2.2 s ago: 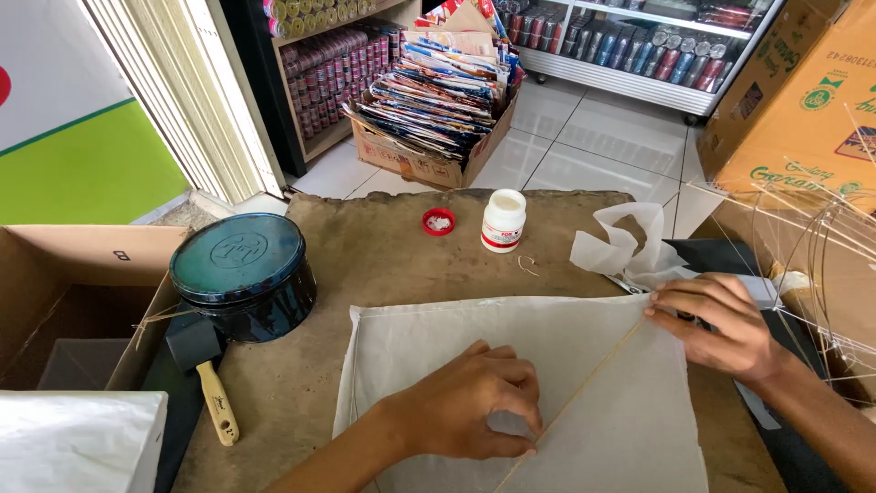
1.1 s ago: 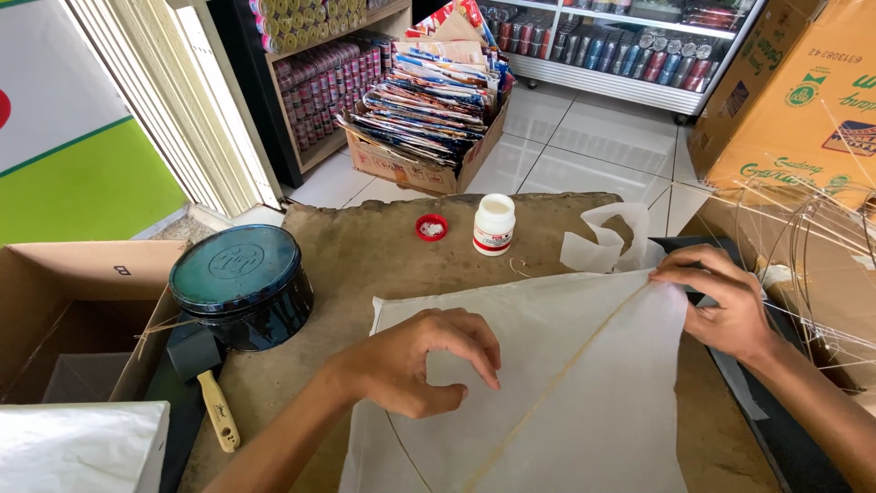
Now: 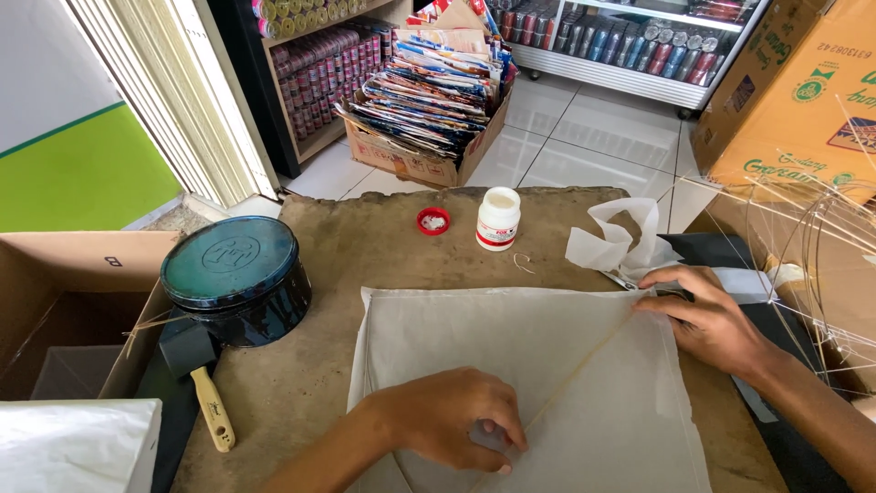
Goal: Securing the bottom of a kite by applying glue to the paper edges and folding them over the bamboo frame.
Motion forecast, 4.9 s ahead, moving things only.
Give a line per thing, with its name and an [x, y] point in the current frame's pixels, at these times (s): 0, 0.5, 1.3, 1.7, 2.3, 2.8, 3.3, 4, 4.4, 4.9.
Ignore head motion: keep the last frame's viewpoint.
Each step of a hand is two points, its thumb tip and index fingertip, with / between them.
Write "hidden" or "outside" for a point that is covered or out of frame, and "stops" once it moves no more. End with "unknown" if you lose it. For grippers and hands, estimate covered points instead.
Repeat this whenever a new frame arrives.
left hand: [503, 469]/[518, 458] [508, 459]/[512, 457] [489, 341]/[504, 333] [525, 312]/[525, 294] [521, 305]/[521, 312] [521, 305]/[524, 304] [515, 304]/[517, 304] [510, 305]/[510, 308] [505, 303]/[506, 311] [501, 307]/[506, 317]
right hand: [664, 302]/[635, 307] [660, 304]/[626, 282] [589, 313]/[576, 287] [581, 318]/[571, 300] [625, 297]/[608, 279] [584, 304]/[569, 293] [573, 310]/[568, 310] [577, 316]/[568, 313] [578, 318]/[565, 315] [584, 319]/[568, 315]

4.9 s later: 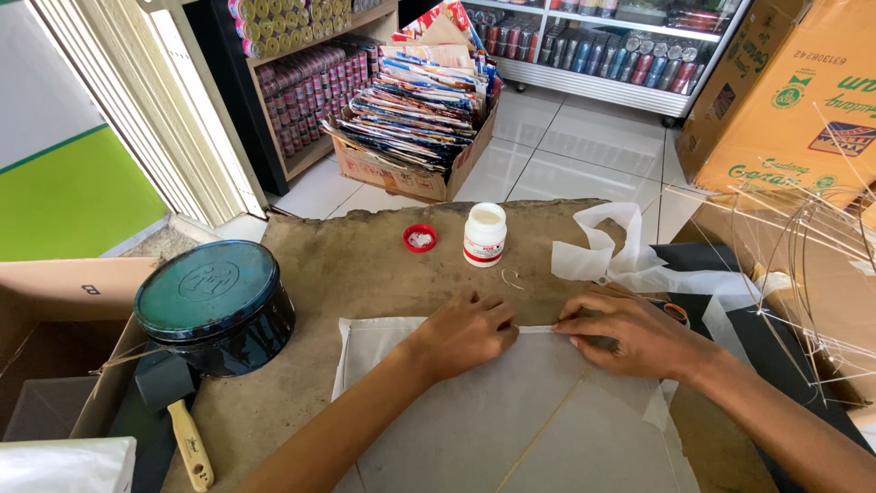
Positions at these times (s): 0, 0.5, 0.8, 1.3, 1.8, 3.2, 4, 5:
left hand: [491, 328]/[495, 338] [492, 328]/[495, 337] [491, 325]/[494, 336] [491, 326]/[495, 337] [494, 326]/[496, 338] [495, 328]/[492, 334] [460, 330]/[462, 332] [445, 332]/[448, 337]
right hand: [574, 339]/[558, 336] [574, 340]/[555, 333] [575, 340]/[550, 333] [573, 341]/[550, 334] [574, 343]/[553, 335] [553, 346]/[524, 319] [551, 352]/[506, 323] [552, 354]/[490, 330]

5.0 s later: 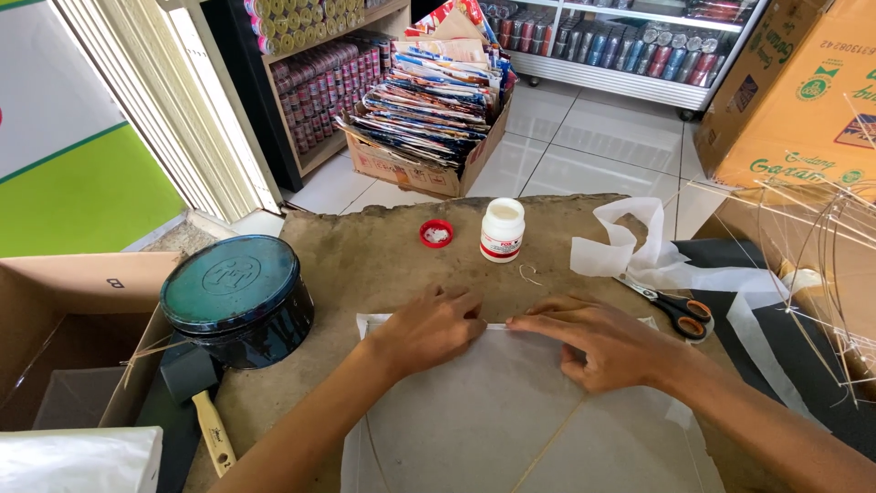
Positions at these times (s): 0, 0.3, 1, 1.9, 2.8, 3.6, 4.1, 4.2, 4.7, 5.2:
white paper kite with bamboo frame: [531, 440] [532, 439] [531, 438] [533, 437] [519, 433] stops
left hand: [462, 327]/[465, 332] [464, 327]/[467, 333] [465, 324]/[464, 336] [447, 332]/[451, 332] [427, 330]/[427, 322] [420, 330]/[422, 326] [417, 324]/[421, 324] [418, 323]/[421, 327] [417, 323]/[419, 333] [416, 330]/[418, 338]
right hand: [572, 350]/[509, 326] [570, 348]/[497, 327] [537, 356]/[484, 324] [531, 353]/[492, 317] [507, 347]/[469, 324] [500, 344]/[461, 321] [503, 343]/[452, 323] [505, 346]/[455, 326] [503, 345]/[452, 328] [505, 347]/[444, 320]

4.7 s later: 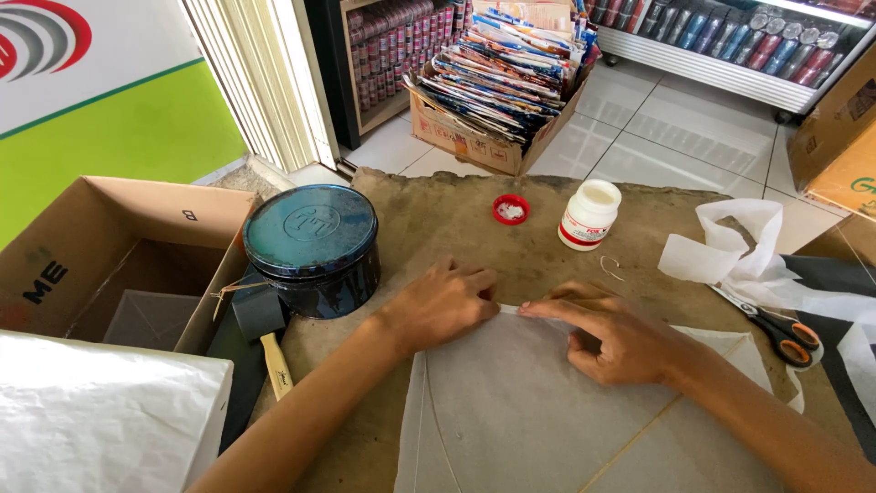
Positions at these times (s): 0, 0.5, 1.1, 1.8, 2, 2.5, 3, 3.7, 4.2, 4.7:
left hand: [484, 302]/[484, 312] [482, 308]/[482, 316] [484, 310]/[491, 299] [491, 307]/[490, 305] [492, 304]/[491, 305] [490, 306]/[491, 305] [487, 300]/[492, 300] [492, 299]/[499, 295] [490, 290]/[498, 287] [487, 289]/[496, 283]
right hand: [577, 339]/[525, 313] [581, 341]/[519, 303] [599, 351]/[575, 297] [568, 332]/[551, 306] [591, 264]/[598, 235] [605, 225]/[605, 196] [603, 226]/[609, 201] [603, 235]/[618, 193] [543, 322]/[523, 297] [528, 320]/[510, 311]

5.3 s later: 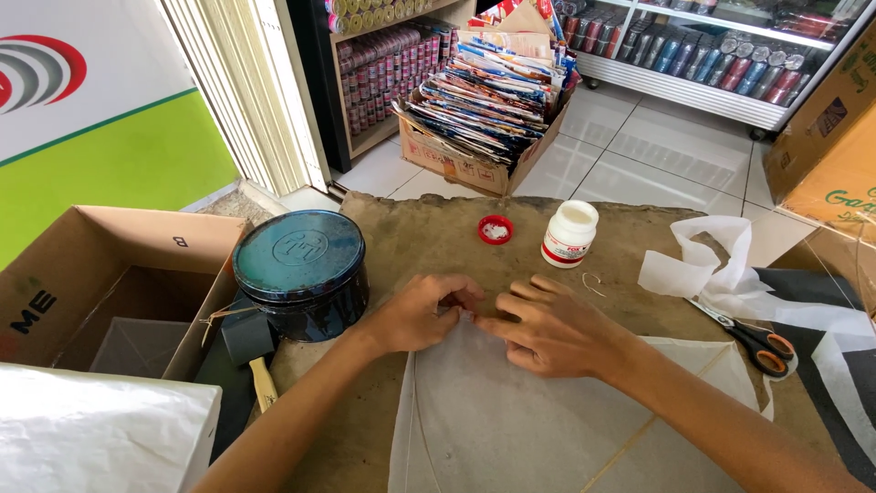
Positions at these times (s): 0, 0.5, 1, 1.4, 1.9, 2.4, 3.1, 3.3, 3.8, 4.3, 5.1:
left hand: [465, 306]/[479, 299] [462, 308]/[480, 304] [467, 308]/[479, 306] [462, 308]/[473, 304] [463, 303]/[475, 307] [463, 303]/[475, 307] [461, 303]/[472, 302] [461, 305]/[468, 299] [463, 302]/[473, 302] [473, 318]/[478, 313] [465, 326]/[465, 328]
right hand: [510, 339]/[493, 332] [513, 341]/[501, 333] [531, 339]/[508, 329] [534, 338]/[507, 330] [537, 338]/[499, 327] [544, 344]/[508, 323] [509, 334]/[474, 318] [507, 334]/[473, 317] [529, 339]/[511, 314] [513, 337]/[501, 319] [514, 340]/[506, 331]

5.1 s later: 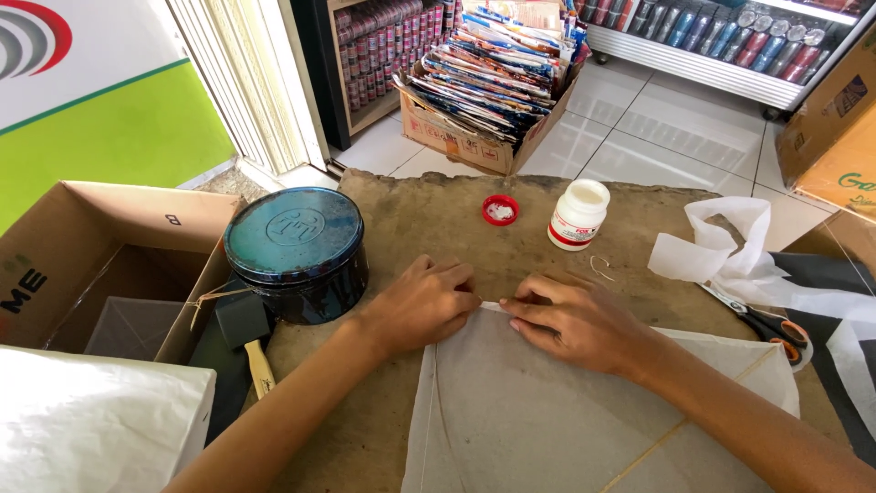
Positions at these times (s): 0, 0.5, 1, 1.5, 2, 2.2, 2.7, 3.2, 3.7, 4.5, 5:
white paper kite with bamboo frame: [593, 431] [593, 430] [592, 431] [592, 435] [592, 441] [592, 441] [591, 448] [599, 454] [606, 460] [601, 450] [600, 452]
left hand: [466, 308]/[466, 310] [466, 310]/[464, 310] [466, 317]/[463, 314] [465, 318]/[465, 312] [470, 325]/[473, 320] [468, 322]/[479, 315] [469, 326]/[477, 321] [467, 324]/[480, 316] [465, 323]/[480, 358] [472, 322]/[482, 321] [473, 319]/[483, 315]
right hand: [516, 323]/[508, 314] [519, 324]/[484, 294] [521, 327]/[488, 288] [524, 327]/[489, 282] [548, 323]/[508, 273] [556, 325]/[514, 282] [556, 329]/[515, 283] [553, 331]/[512, 282] [589, 365]/[568, 354] [548, 327]/[511, 282] [587, 324]/[544, 276]

